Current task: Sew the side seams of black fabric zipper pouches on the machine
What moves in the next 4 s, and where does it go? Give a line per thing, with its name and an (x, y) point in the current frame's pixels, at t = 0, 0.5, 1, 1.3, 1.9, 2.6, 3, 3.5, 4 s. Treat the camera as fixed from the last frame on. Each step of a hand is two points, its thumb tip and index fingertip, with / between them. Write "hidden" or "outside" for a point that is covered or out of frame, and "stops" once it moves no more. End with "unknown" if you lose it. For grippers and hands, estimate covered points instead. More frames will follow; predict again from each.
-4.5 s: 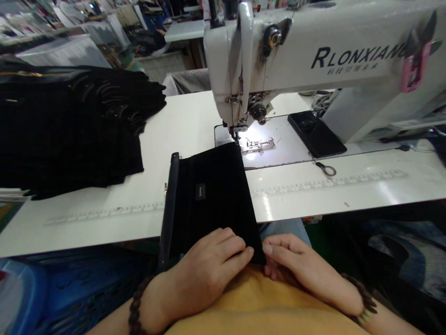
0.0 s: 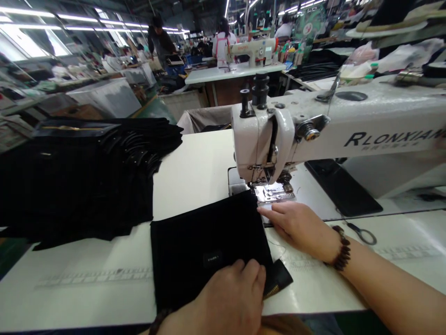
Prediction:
black fabric zipper pouch: (211, 253) (213, 258) (213, 255) (214, 251) (211, 209) (212, 194) (212, 198) (211, 190) (211, 186)
left hand: (258, 302)/(263, 277) (261, 291)/(267, 261) (271, 290)/(276, 264) (267, 283)/(271, 258) (248, 231)/(257, 217) (245, 205)/(251, 200) (245, 227)/(253, 212) (242, 212)/(252, 202) (241, 203)/(251, 195)
right hand: (278, 223)/(261, 215) (306, 300)/(272, 275) (321, 308)/(282, 294) (308, 289)/(276, 281) (264, 226)/(264, 231) (271, 210)/(280, 216) (263, 218)/(261, 213) (262, 210)/(259, 201) (263, 205)/(258, 197)

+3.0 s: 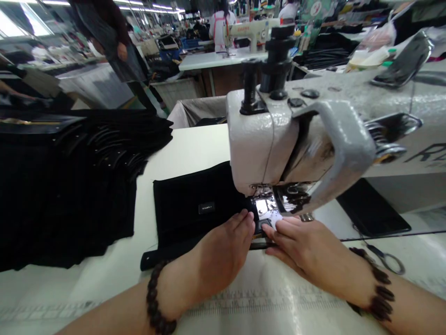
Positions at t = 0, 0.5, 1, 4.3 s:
black fabric zipper pouch: (204, 211) (204, 199) (204, 195) hidden
black fabric zipper pouch: (22, 158) (22, 158) (22, 158) (156, 268)
left hand: (244, 248)/(254, 227) (241, 227)/(252, 213) (239, 216)/(251, 206) outside
right hand: (268, 245)/(264, 232) (265, 226)/(261, 213) (265, 221)/(260, 208) outside/(187, 297)

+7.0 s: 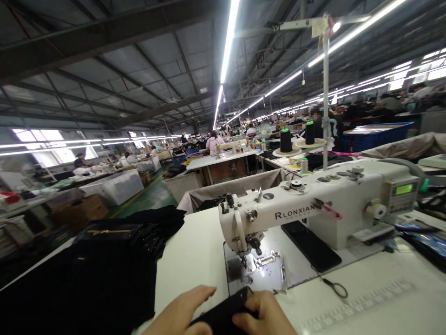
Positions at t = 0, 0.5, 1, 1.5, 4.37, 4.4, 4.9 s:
black fabric zipper pouch: (222, 317) (226, 330) (222, 332) outside (227, 313) (226, 319) outside
left hand: (207, 334)/(213, 294) (228, 299)/(232, 307) (229, 294)/(223, 310) (229, 293)/(226, 306) (218, 293)/(218, 302) (218, 293)/(218, 302) (225, 294)/(220, 307)
right hand: (232, 318)/outside outside outside (252, 330)/outside outside/(246, 327) outside/(246, 327) outside

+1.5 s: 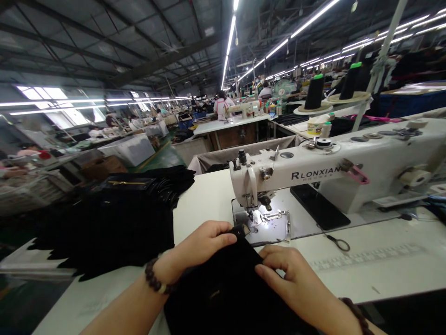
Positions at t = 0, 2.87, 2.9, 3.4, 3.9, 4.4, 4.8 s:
black fabric zipper pouch: (226, 290) (234, 251) (233, 255) (221, 290) (221, 290) (220, 240) (230, 254)
left hand: (237, 237)/(233, 246) (227, 236)/(226, 243) (227, 236)/(226, 243) (233, 237)/(228, 246) (237, 248)/(236, 256) (243, 204)/(241, 199) (245, 211)/(244, 208)
right hand: (257, 264)/(272, 290) (256, 279)/(251, 262) (256, 279)/(251, 262) (276, 280)/(255, 281) (269, 306)/(259, 304) (255, 230)/(253, 234) (265, 242)/(259, 244)

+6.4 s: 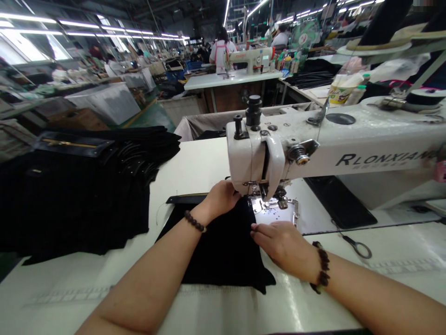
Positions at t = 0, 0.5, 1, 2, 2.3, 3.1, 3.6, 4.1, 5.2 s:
black fabric zipper pouch: (217, 245) (205, 244) (208, 225) (204, 223) (204, 225) (201, 223) (205, 221) stops
left hand: (240, 192)/(242, 191) (248, 236)/(251, 224) (244, 217)/(248, 208) (232, 227)/(237, 227) (231, 219)/(228, 234) (230, 215)/(227, 231) unknown
right hand: (259, 239)/(252, 240) (261, 245)/(254, 247) (260, 226)/(250, 225) (265, 220)/(271, 216) (262, 208)/(270, 206) (263, 257)/(256, 241) unknown

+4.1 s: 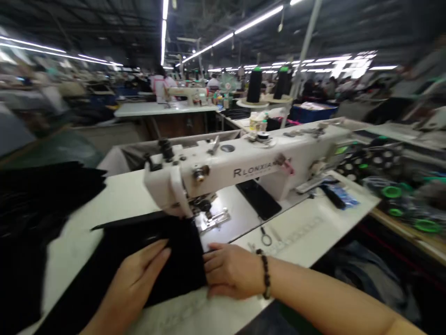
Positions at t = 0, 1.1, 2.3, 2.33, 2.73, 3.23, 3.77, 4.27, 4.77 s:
black fabric zipper pouch: (136, 261) (138, 265) (138, 267) (138, 266) (137, 263) (138, 235) (136, 219) (135, 217) (143, 248)
left hand: (166, 250)/(172, 245) (192, 290)/(201, 279) (195, 295)/(205, 282) (195, 295)/(205, 282) (190, 294)/(201, 289) (182, 258)/(193, 253) (183, 235)/(190, 231) (183, 232)/(188, 232) unknown
right hand: (204, 302)/(213, 290) (211, 300)/(207, 294) (215, 296)/(211, 291) (214, 297)/(209, 288) (212, 299)/(207, 291) (201, 263)/(198, 253) (198, 248)/(196, 242) stops

